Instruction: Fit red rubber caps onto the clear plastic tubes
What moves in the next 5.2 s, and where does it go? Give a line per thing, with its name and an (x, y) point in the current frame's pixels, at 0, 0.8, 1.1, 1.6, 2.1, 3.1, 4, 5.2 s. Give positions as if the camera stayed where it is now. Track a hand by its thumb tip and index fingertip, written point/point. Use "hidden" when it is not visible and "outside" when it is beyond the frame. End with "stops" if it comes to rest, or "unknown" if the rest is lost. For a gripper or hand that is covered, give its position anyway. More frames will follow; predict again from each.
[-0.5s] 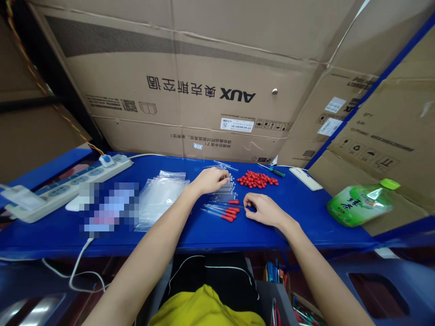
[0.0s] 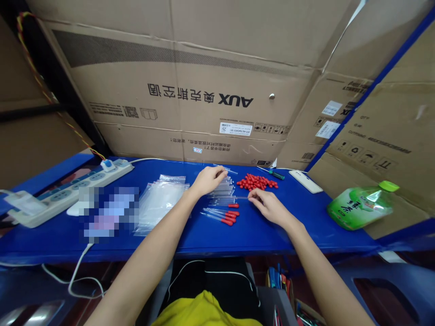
clear plastic tube: (240, 198) (222, 169) (213, 167) (213, 168) (212, 172) stops
left hand: (227, 172)/(225, 178) (198, 155)/(200, 167) (190, 157)/(192, 166) (190, 155)/(191, 167) (191, 157)/(191, 168) (191, 155)/(192, 169) (191, 154)/(193, 168) (187, 149)/(189, 165)
right hand: (249, 197)/(249, 201) (238, 168)/(238, 170) (248, 174)/(247, 175) (220, 175)/(221, 170) (213, 177)/(217, 177) (215, 176)/(218, 175) stops

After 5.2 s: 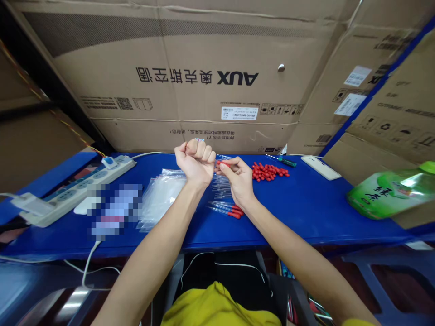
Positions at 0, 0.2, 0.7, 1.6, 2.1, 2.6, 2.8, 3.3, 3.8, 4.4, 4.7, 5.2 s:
left hand: (184, 139)/(189, 157) (182, 137)/(188, 156) (183, 135)/(189, 156) (193, 141)/(192, 155) (194, 147)/(192, 160) (190, 146)/(189, 160) (185, 142)/(187, 158) (183, 137)/(188, 157) (187, 139)/(190, 156) (187, 139)/(190, 157) (190, 141)/(193, 158) (192, 143)/(194, 159)
right hand: (219, 165)/(223, 165) (217, 167)/(219, 163) (219, 168)/(219, 166) (221, 168)/(219, 164) (217, 176)/(214, 173) (214, 174)/(214, 167) (215, 169)/(216, 166) (218, 167)/(218, 166) stops

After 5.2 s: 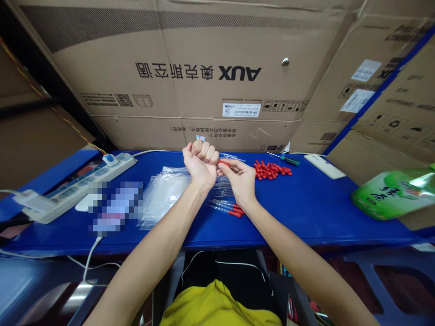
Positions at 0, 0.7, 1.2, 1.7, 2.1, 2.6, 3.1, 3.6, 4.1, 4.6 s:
clear plastic tube: (217, 160) (215, 161) (218, 161) (229, 189) (224, 198) stops
red rubber cap: (224, 163) (221, 162) (224, 163) (244, 189) (239, 200) stops
clear plastic tube: hidden hidden hidden hidden hidden hidden (239, 190) (243, 190) (221, 159) (215, 159)
left hand: (192, 140)/(194, 157) (191, 140)/(193, 157) (195, 141)/(199, 157) (210, 143)/(212, 154) (229, 158)/(229, 163) (239, 185)/(239, 184) (241, 191)/(241, 190) (243, 178)/(240, 178) (202, 143)/(209, 150) (193, 142)/(198, 157)
right hand: (218, 165)/(220, 161) (218, 166)/(220, 161) (221, 165)/(224, 162) (244, 191)/(243, 188) (244, 194)/(244, 193) (246, 192)/(243, 193) (246, 192)/(243, 194) (259, 194)/(257, 192) (226, 158)/(229, 159) (259, 158)/(264, 163)

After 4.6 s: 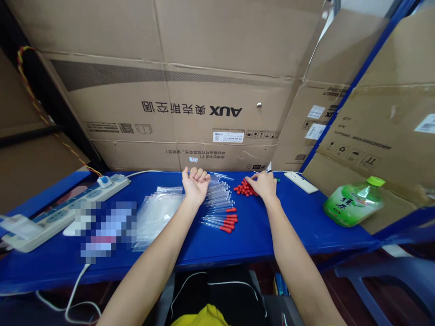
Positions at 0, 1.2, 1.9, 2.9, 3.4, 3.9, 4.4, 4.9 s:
left hand: (188, 165)/(192, 178) (183, 166)/(189, 180) (179, 162)/(189, 179) (183, 163)/(189, 178) stops
right hand: (246, 177)/(251, 181) (210, 188)/(212, 187) (209, 187)/(213, 187) (210, 186)/(212, 187) (212, 187)/(211, 187) (211, 188)/(210, 187) (209, 185)/(209, 184) (208, 188)/(206, 186)

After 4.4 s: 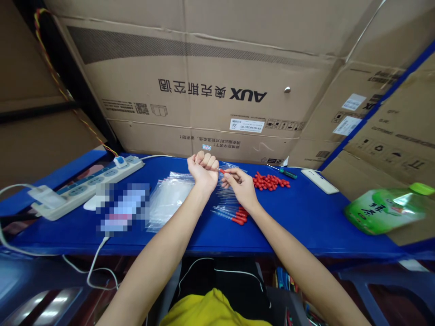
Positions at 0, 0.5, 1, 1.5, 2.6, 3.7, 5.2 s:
red rubber cap: (223, 171) (225, 173) (226, 172) (227, 172) (228, 172) (228, 173) (232, 170)
left hand: (198, 152)/(199, 165) (200, 151)/(200, 163) (201, 151)/(200, 164) (200, 149)/(200, 163) (201, 148)/(201, 161) (204, 149)/(203, 164) (204, 143)/(210, 157)

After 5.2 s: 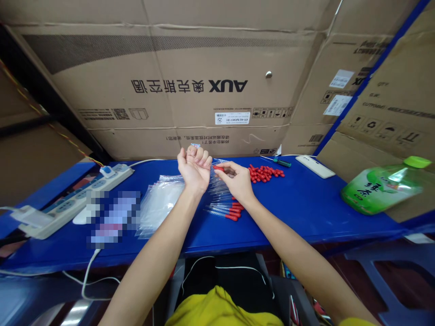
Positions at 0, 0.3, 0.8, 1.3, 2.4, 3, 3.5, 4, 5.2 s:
clear plastic tube: (211, 167) (214, 156) stops
red rubber cap: (219, 168) (226, 162) (229, 163) (229, 164) (227, 162) stops
left hand: (185, 143)/(193, 157) (204, 142)/(205, 151) (206, 142)/(211, 155) (205, 146)/(209, 156) stops
right hand: (215, 171)/(216, 168) (224, 163)/(224, 161) (227, 164)/(225, 161) (226, 168)/(224, 161) (228, 163)/(226, 161) (227, 164)/(224, 161) (224, 164)/(224, 157) (227, 163)/(226, 161) (227, 162)/(226, 161)

